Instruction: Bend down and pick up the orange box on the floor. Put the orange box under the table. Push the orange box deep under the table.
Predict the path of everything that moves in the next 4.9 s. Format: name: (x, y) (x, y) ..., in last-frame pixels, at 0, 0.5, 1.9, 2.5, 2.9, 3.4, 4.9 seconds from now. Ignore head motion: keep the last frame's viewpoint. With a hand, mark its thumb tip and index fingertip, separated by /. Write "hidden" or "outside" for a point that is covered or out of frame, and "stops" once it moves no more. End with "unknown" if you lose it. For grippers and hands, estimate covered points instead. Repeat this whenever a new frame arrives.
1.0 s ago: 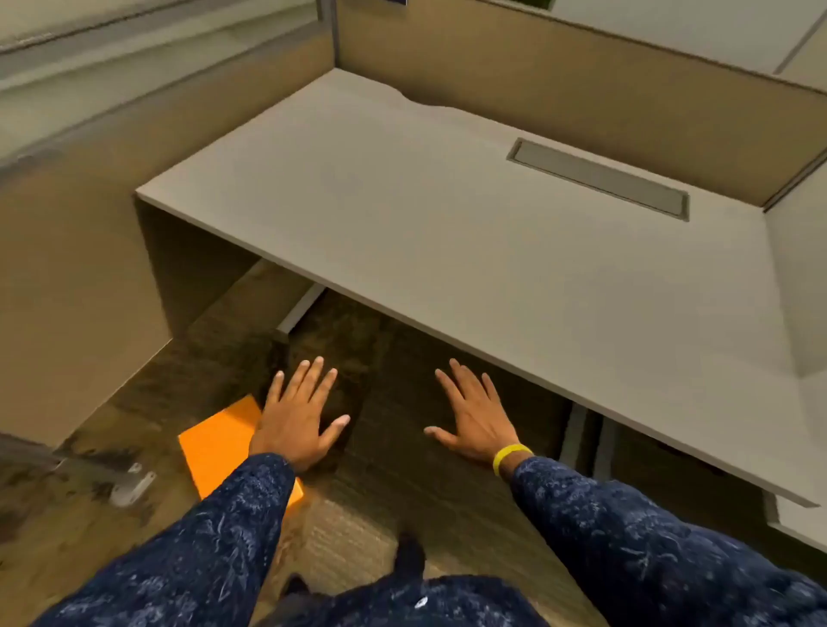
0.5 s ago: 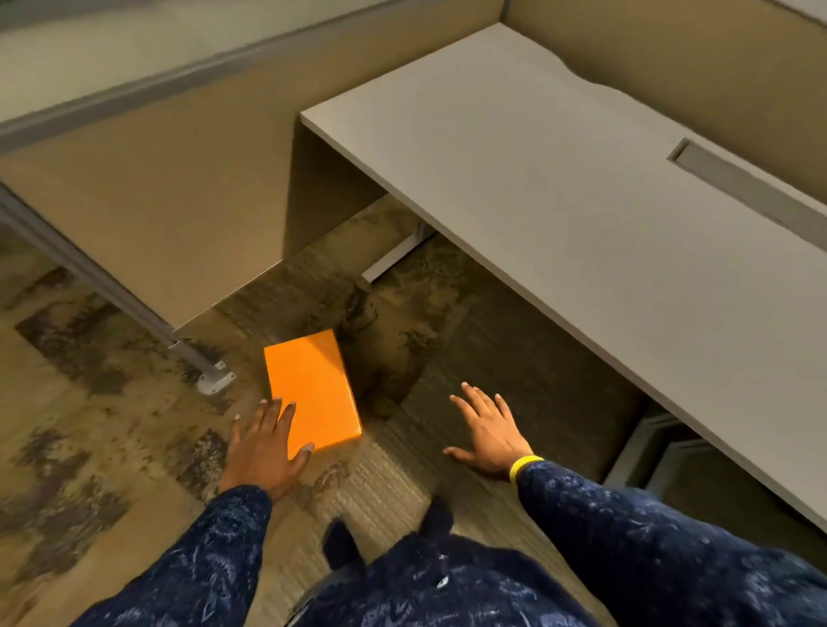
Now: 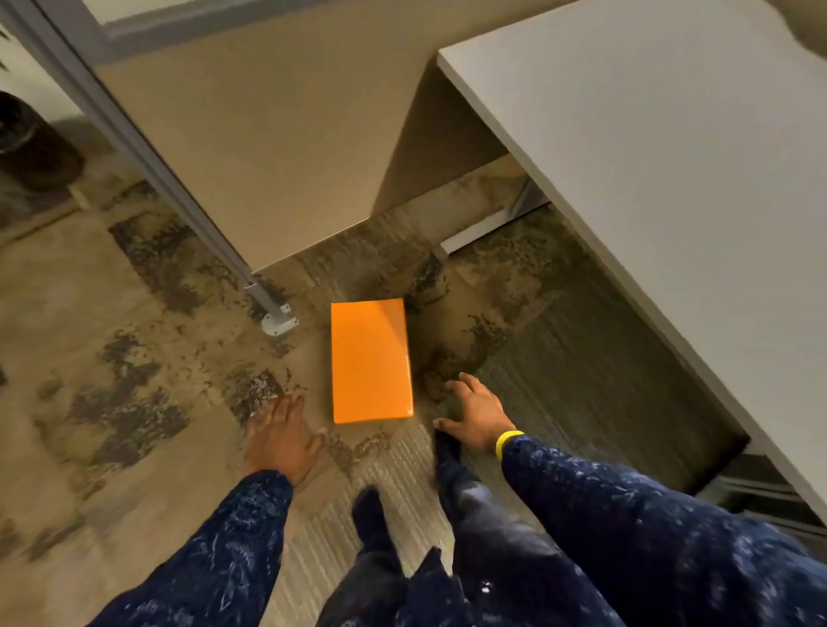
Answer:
orange box: (371, 361) (371, 361) (372, 358) (431, 334) (457, 306) (474, 283) (472, 282)
left hand: (322, 423)/(298, 390) (341, 377)/(321, 359) (351, 373)/(339, 369) (407, 334)/(398, 328) (435, 303)/(430, 299) (451, 277)/(450, 275) (442, 312)/(453, 282)
right hand: (435, 423)/(449, 381) (418, 362)/(432, 342) (391, 392)/(409, 378) (434, 373)/(450, 366) (460, 341)/(471, 335) (474, 313)/(490, 313) (446, 321)/(473, 307)

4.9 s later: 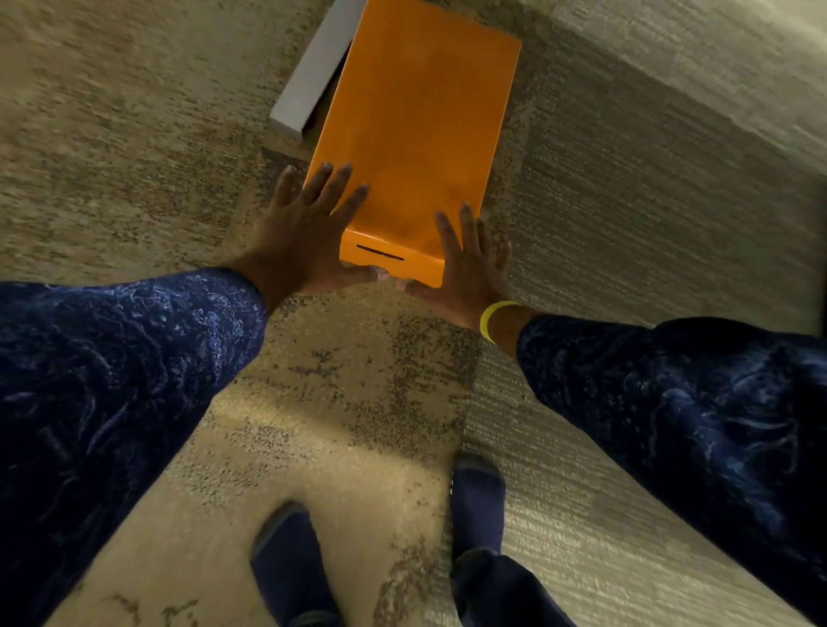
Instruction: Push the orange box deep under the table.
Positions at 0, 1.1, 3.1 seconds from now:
orange box: (413, 140) (419, 126) (409, 76)
left hand: (385, 270)/(361, 174) (386, 195)/(353, 130) (350, 112)/(327, 88)
right hand: (403, 282)/(442, 209) (427, 205)/(479, 155) (419, 138)/(467, 138)

